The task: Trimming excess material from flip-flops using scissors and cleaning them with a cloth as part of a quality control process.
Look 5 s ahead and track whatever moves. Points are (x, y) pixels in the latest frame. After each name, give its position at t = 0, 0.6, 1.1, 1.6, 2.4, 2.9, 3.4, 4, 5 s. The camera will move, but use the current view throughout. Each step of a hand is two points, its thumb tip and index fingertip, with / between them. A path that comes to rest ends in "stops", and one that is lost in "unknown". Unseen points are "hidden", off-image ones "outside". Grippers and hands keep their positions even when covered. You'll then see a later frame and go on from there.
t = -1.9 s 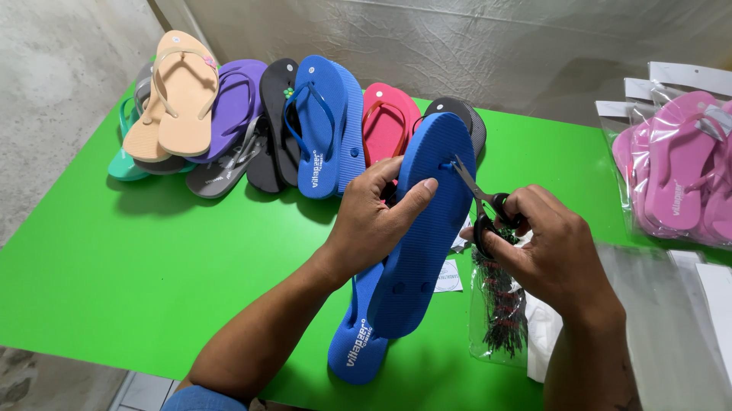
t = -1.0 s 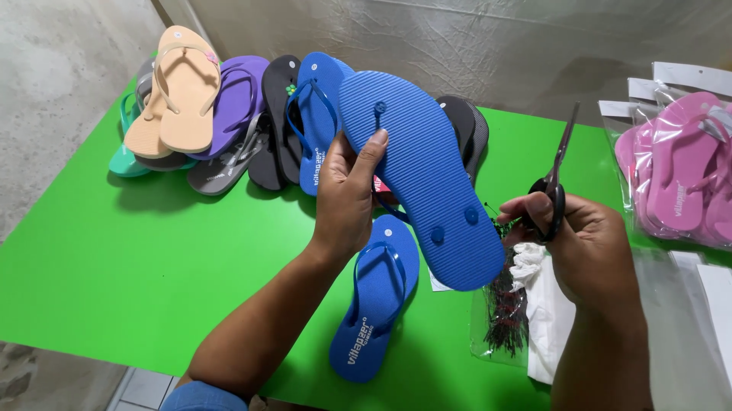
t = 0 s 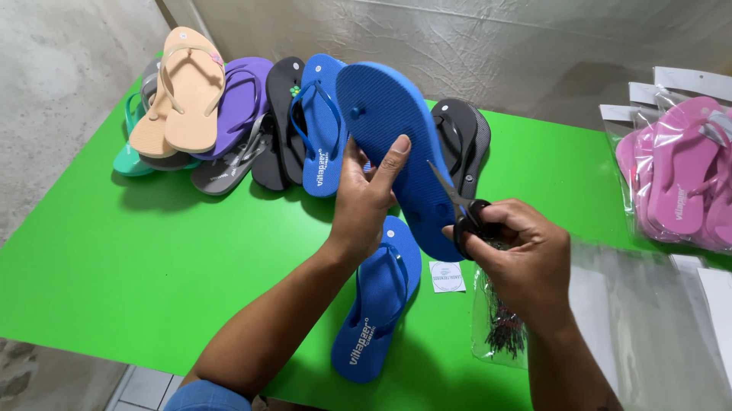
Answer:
blue flip-flop: (405, 160) (448, 218) (449, 248) (453, 222) (443, 185) (444, 190) (444, 193) (410, 218) (415, 192)
black-handled scissors: (461, 205) (552, 187) (537, 185) (551, 191) (524, 226) (503, 229) (497, 234) (531, 250) (559, 194)
left hand: (402, 143)/(385, 116) (435, 208)/(478, 213) (438, 197)/(440, 200) (454, 206)/(457, 179) (421, 193)/(446, 165) (433, 202)/(451, 170) (433, 207)/(450, 174) (393, 148)/(402, 147) (374, 134)/(384, 141)
right hand: (449, 235)/(469, 217) (492, 206)/(535, 190) (486, 208)/(526, 197) (490, 222)/(526, 195) (504, 268)/(553, 240) (493, 267)/(540, 240) (490, 265)/(543, 244) (505, 280)/(529, 277) (515, 211)/(509, 209)

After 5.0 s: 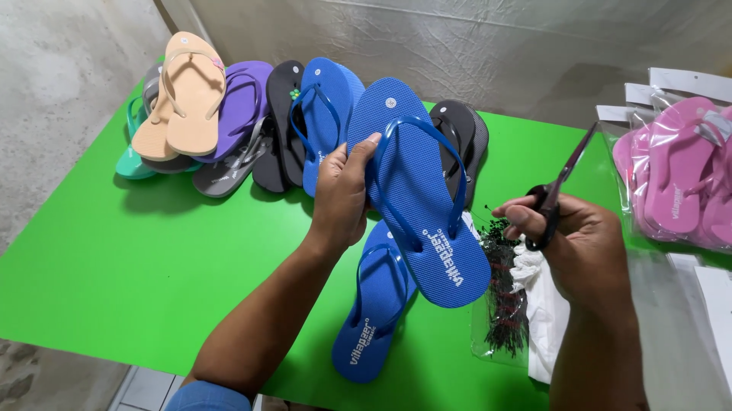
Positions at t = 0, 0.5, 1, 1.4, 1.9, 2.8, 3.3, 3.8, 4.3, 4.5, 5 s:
blue flip-flop: (414, 192) (426, 203) (440, 180) (462, 204) (464, 206) (463, 215) (425, 197) (361, 150) (402, 203) (411, 225) (375, 269)
black-handled scissors: (555, 192) (486, 205) (498, 202) (574, 184) (568, 200) (579, 181) (635, 173) (525, 226) (475, 254) stops
crumpled white cloth: (526, 266) (526, 266) (526, 266) (526, 266) (526, 266) (526, 266) (526, 266) (526, 266) (524, 243) (527, 244) (560, 240)
left hand: (374, 135)/(384, 141) (416, 149)/(420, 160) (436, 183)/(426, 133) (452, 208)/(458, 133) (452, 196)/(449, 191) (462, 206)/(450, 155) (417, 170)/(383, 108) (346, 126)/(296, 70) (391, 141)/(381, 114) (397, 155)/(416, 152) (362, 220)/(367, 207)
right hand: (513, 209)/(506, 208) (453, 222)/(461, 212) (458, 216)/(474, 209) (508, 200)/(523, 182) (499, 210)/(520, 201) (520, 192)/(530, 192) (611, 180)/(552, 213) (505, 237)/(532, 281) (520, 262)/(528, 237) (521, 268)/(518, 234) (563, 234)/(559, 228)

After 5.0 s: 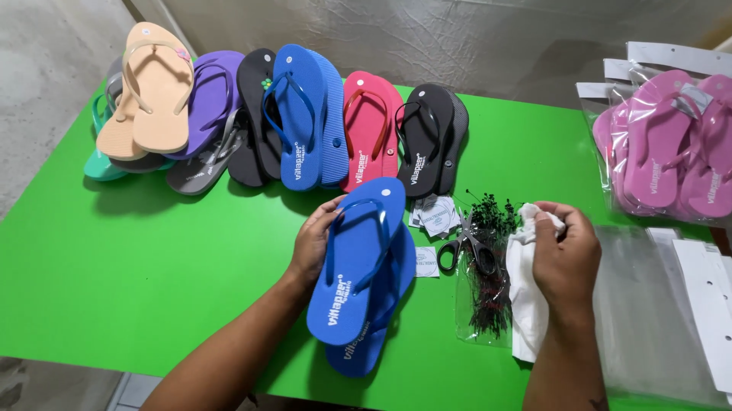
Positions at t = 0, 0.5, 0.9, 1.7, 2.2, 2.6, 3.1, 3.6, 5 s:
blue flip-flop: (357, 259) (443, 192) (449, 151) (413, 167) (364, 153) (344, 143) (355, 144) (390, 181) (367, 153)
crumpled white cloth: (534, 221) (529, 172) (486, 144) (423, 154) (420, 147) (369, 165) (378, 170) (432, 134) (404, 157)
left hand: (341, 210)/(347, 196) (422, 158)/(419, 121) (435, 170)/(428, 132) (440, 147)/(434, 119) (334, 88)/(386, 130) (313, 94)/(344, 101) (365, 98)/(360, 89) (407, 110)/(410, 116) (377, 112)/(372, 93)
right hand: (542, 215)/(539, 209) (546, 138)/(565, 151) (495, 120)/(497, 144) (452, 126)/(434, 175) (454, 131)/(433, 158) (387, 174)/(400, 154) (394, 171)/(400, 160) (452, 128)/(456, 121) (407, 155)/(415, 145)

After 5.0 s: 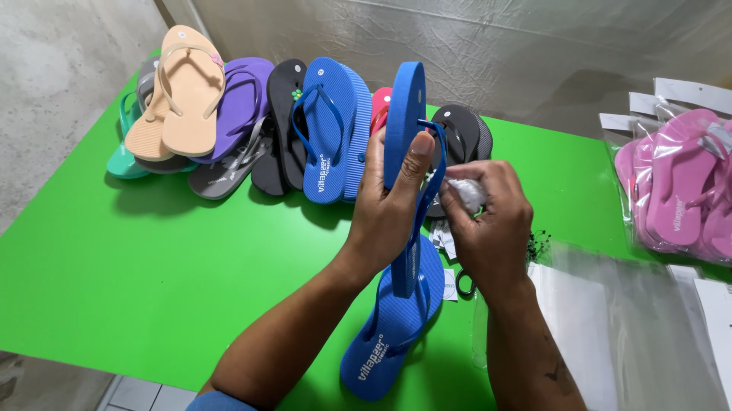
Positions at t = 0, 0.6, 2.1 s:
blue flip-flop: (409, 180) (427, 208) (406, 163)
crumpled white cloth: (464, 195) (469, 205) (488, 186)
left hand: (430, 143)/(416, 119) (453, 141)/(457, 149) (375, 147)/(373, 112)
right hand: (442, 181)/(451, 171) (487, 160)/(459, 193) (499, 172)/(492, 163)

